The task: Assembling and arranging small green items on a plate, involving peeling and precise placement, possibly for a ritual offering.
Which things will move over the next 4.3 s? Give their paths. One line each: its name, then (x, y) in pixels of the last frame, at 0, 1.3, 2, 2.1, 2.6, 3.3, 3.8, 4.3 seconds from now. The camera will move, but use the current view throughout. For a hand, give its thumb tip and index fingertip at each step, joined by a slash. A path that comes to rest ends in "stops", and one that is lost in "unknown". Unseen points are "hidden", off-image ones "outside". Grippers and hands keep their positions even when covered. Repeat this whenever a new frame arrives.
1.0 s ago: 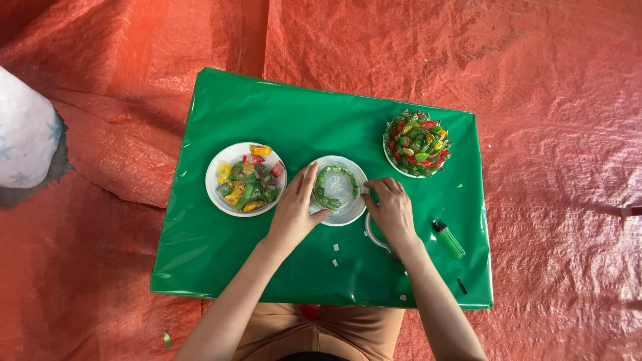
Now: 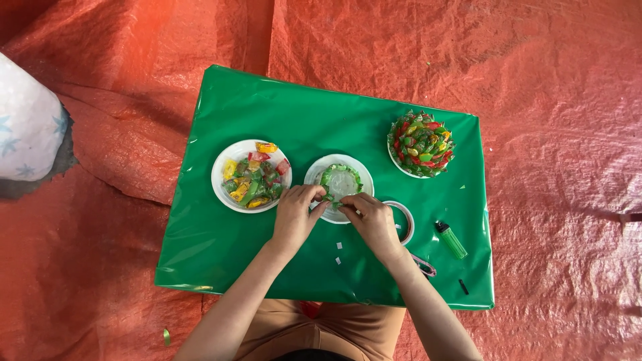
left hand: (328, 200)/(323, 194) (331, 201)/(323, 193) (330, 204)/(325, 176) (325, 206)/(322, 171) (348, 221)/(322, 170) (354, 216)/(333, 162) stops
right hand: (343, 208)/(342, 205) (340, 204)/(342, 192) (371, 193)/(379, 168) (366, 204)/(376, 178) (361, 197)/(360, 181) (369, 195)/(370, 188) (364, 196)/(365, 190) (365, 196)/(360, 191)

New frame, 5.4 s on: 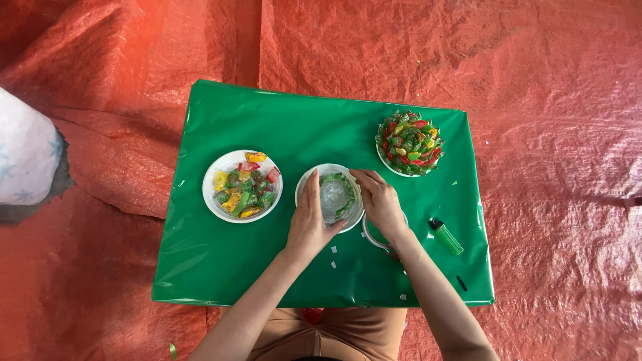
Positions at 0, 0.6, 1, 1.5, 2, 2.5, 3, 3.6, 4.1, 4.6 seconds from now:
left hand: (344, 223)/(317, 169) (342, 219)/(318, 171) (348, 221)/(321, 171) (338, 229)/(309, 178) (331, 243)/(320, 206) (324, 188)/(321, 173) (326, 183)/(329, 171) (321, 189)/(328, 176) (322, 198)/(327, 181) (334, 186)/(336, 178)
right hand: (365, 183)/(350, 171) (359, 185)/(341, 177) (358, 184)/(342, 174) (374, 191)/(363, 177) (361, 190)/(357, 174) (342, 170)/(337, 168) (336, 172)/(332, 173) (342, 177)/(333, 172) (350, 184)/(340, 167) (364, 195)/(361, 185)

